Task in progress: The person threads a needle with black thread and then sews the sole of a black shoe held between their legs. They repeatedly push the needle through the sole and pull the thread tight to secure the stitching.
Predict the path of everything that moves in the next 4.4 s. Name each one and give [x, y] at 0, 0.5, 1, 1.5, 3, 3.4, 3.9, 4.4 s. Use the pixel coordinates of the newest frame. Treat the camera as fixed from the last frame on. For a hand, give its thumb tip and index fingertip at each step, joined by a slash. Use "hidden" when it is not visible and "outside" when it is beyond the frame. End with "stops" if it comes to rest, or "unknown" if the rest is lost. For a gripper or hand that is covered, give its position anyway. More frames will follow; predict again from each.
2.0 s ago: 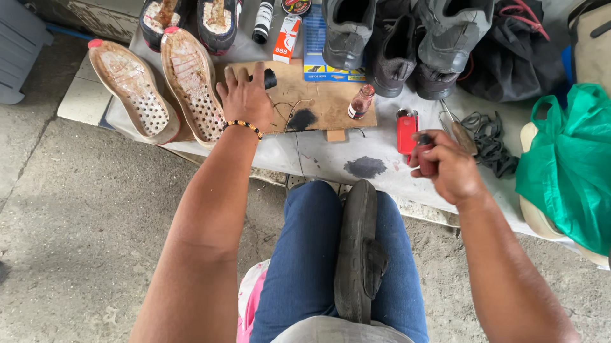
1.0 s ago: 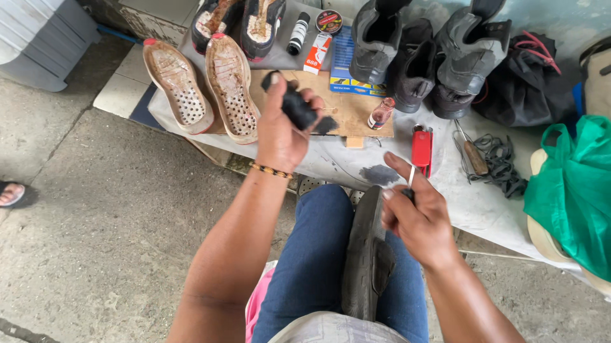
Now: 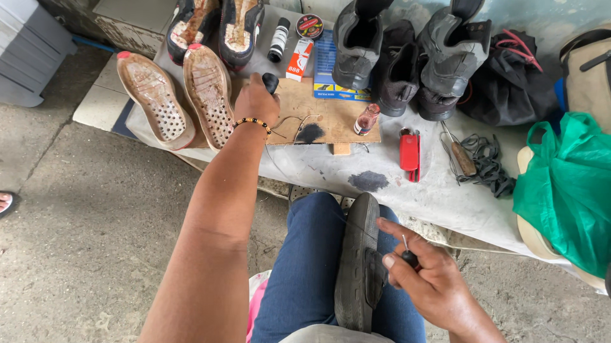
black thread spool: [269, 84] [268, 88] [267, 101] stops
red-handled sewing awl: [409, 257] [405, 253] [408, 225] [489, 225] [419, 206] [412, 206] [426, 190] [408, 199]
length of black thread: [320, 195] [313, 192] [289, 175] [360, 188] [345, 192] [370, 205] [361, 191] [374, 208]
left hand: [274, 96]/[261, 85] [273, 107]/[259, 86] [372, 180]/[379, 165] [266, 149]/[273, 136] [309, 175]/[308, 150] [352, 197]/[357, 199] [329, 191]/[332, 192] [371, 212]/[374, 204]
right hand: [389, 258]/[381, 226] [386, 253]/[378, 219] [386, 225]/[381, 199] [467, 219]/[463, 197] [395, 211]/[394, 203] [385, 213]/[382, 194] [405, 189]/[403, 175] [380, 203]/[382, 187]

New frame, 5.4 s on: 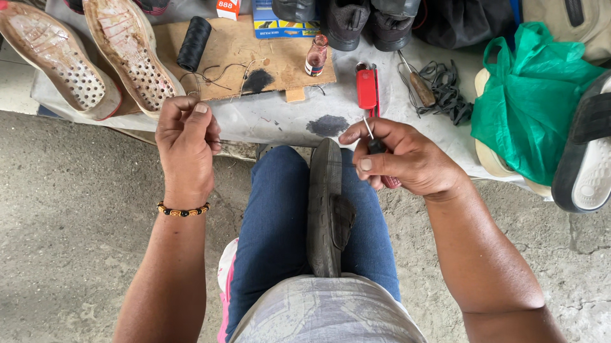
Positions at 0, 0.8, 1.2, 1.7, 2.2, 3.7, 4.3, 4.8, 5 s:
red-handled sewing awl: [376, 148] [432, 106] [383, 120] [308, 147] [323, 145] [359, 136] [371, 129] [380, 125] [371, 125]
length of black thread: [277, 147] [313, 132] [294, 143] [279, 135] [267, 143] [361, 194] [291, 146] [293, 149] [337, 141]
left hand: [202, 107]/[201, 111] [229, 156]/[227, 154] [234, 149]/[235, 147] [264, 138]/[268, 135] [232, 131]/[235, 129] [230, 169]/[221, 155] [231, 150]/[238, 154] [220, 167]/[225, 169] [228, 174]/[226, 160]
right hand: [358, 166]/[344, 142] [407, 123]/[403, 81] [358, 134]/[355, 105] [285, 151]/[293, 136] [304, 158]/[300, 142] [338, 144]/[323, 118] [351, 133]/[336, 109] [359, 126]/[347, 106] [350, 131]/[340, 114]

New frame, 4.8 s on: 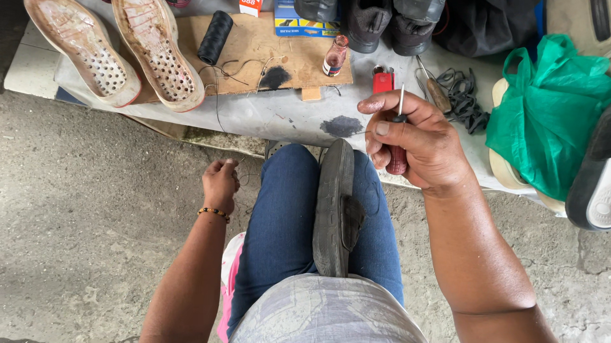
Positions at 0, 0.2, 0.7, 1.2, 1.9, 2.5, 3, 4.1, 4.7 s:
red-handled sewing awl: [398, 129] [389, 128] [396, 133] [368, 149] [392, 155] [325, 179] [359, 164] [375, 204] [380, 205]
black slide sandal: [335, 208] [335, 208] [335, 208] [335, 208] [335, 208] [335, 208] [335, 208] [335, 208] [349, 191]
length of black thread: [305, 148] [353, 143] [353, 143] [330, 161] [311, 149] hidden hidden [260, 176] [253, 170]
left hand: [231, 161]/[236, 163] [239, 169]/[237, 155] [286, 142]/[291, 122] [322, 162]/[327, 136] [261, 141]/[269, 133] [302, 123]/[307, 128] [317, 138]/[325, 143] [323, 198]/[328, 186] [336, 205]/[336, 186]
right hand: [377, 128]/[366, 108] [367, 133]/[358, 116] [374, 139]/[365, 121] [347, 158]/[338, 145] [369, 153]/[361, 141] [311, 193]/[307, 144] [338, 174]/[331, 131] [383, 208]/[363, 192] [372, 211]/[369, 195]

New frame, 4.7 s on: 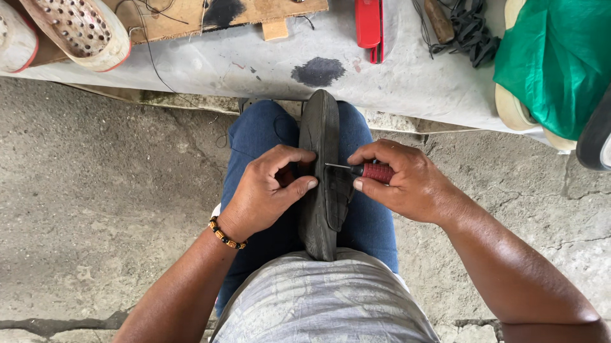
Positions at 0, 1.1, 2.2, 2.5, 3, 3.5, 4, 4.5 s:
red-handled sewing awl: [367, 171] [367, 162] [356, 161] [352, 161] [348, 159] [338, 161] [337, 161] [352, 157]
black slide sandal: [322, 174] [302, 163] [310, 168] [311, 170] [314, 170] stops
length of black thread: [225, 139] [225, 139] [225, 139] [225, 139] [225, 139] [219, 139] [262, 155] [256, 156]
left hand: [315, 176]/[314, 152] [319, 176]/[317, 153] [317, 176]/[313, 154] [315, 175]/[312, 154] [312, 170]/[314, 148] [284, 154]/[277, 160] [299, 171]/[307, 159] [301, 169]/[309, 161]
right hand: [357, 179]/[353, 159] [358, 163]/[356, 156] [346, 163]/[345, 157] [342, 161]/[341, 156] [340, 164]/[338, 151] [338, 163]/[339, 155] [334, 165]/[336, 155] [328, 162]/[361, 159]

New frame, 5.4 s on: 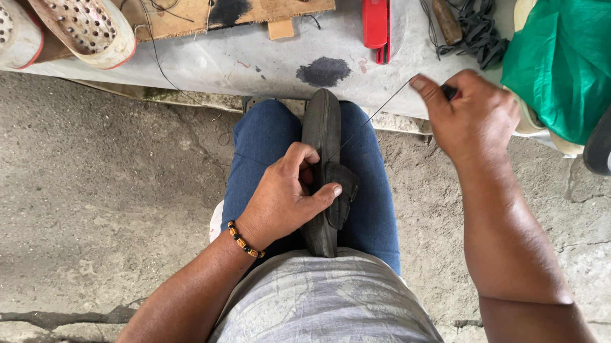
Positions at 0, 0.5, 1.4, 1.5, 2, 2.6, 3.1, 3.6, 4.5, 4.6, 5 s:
red-handled sewing awl: [449, 92] [413, 93] [460, 72] [468, 68] [388, 145] [371, 176] [372, 170] [373, 168] [371, 171] [371, 171] [364, 170]
length of black thread: [374, 114] [372, 123] [391, 111] [395, 108] [408, 91] stops
left hand: [336, 190]/[315, 168] [315, 165]/[319, 157] [311, 174]/[315, 163] [312, 173]/[316, 165] [313, 181]/[315, 164] [315, 179]/[316, 158] [321, 178]/[320, 158] stops
right hand: [412, 82]/[446, 93] [390, 96]/[388, 89] [441, 80]/[446, 75] [447, 75]/[454, 66] [387, 154]/[374, 144] [364, 182]/[362, 168] [363, 173]/[363, 166] [360, 173]/[363, 165] [363, 178]/[363, 168] [362, 177]/[363, 167] [360, 171]/[371, 167]

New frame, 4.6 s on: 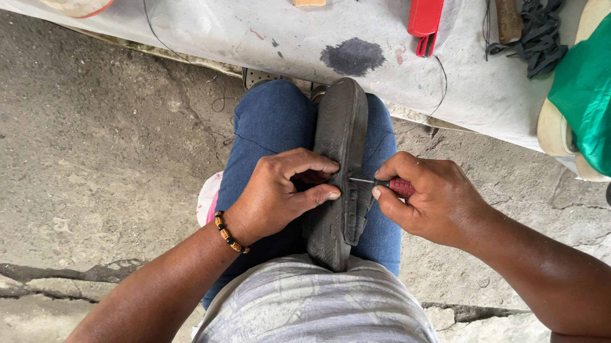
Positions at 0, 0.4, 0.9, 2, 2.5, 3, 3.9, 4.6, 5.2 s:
red-handled sewing awl: [391, 185] [385, 184] [396, 187] [381, 182] [372, 178] [379, 178] [394, 160] [389, 168] [394, 179]
length of black thread: [445, 91] [445, 91] [445, 91] [445, 91] [443, 94] [443, 95] [359, 154] [326, 167] [347, 172]
left hand: [337, 189]/[337, 165] [339, 187]/[340, 166] [339, 187]/[342, 167] [316, 180]/[320, 170] [320, 175]/[333, 163] [322, 188]/[335, 169] [319, 175]/[343, 155] [272, 152]/[285, 122] [323, 182]/[336, 162]
right hand: [380, 189]/[383, 179] [380, 184]/[393, 182] [387, 187]/[393, 179] [370, 189]/[372, 170] [364, 186]/[365, 167] [354, 183]/[379, 172] [393, 159]/[396, 169] [381, 172]/[379, 158] [391, 183]/[385, 171]

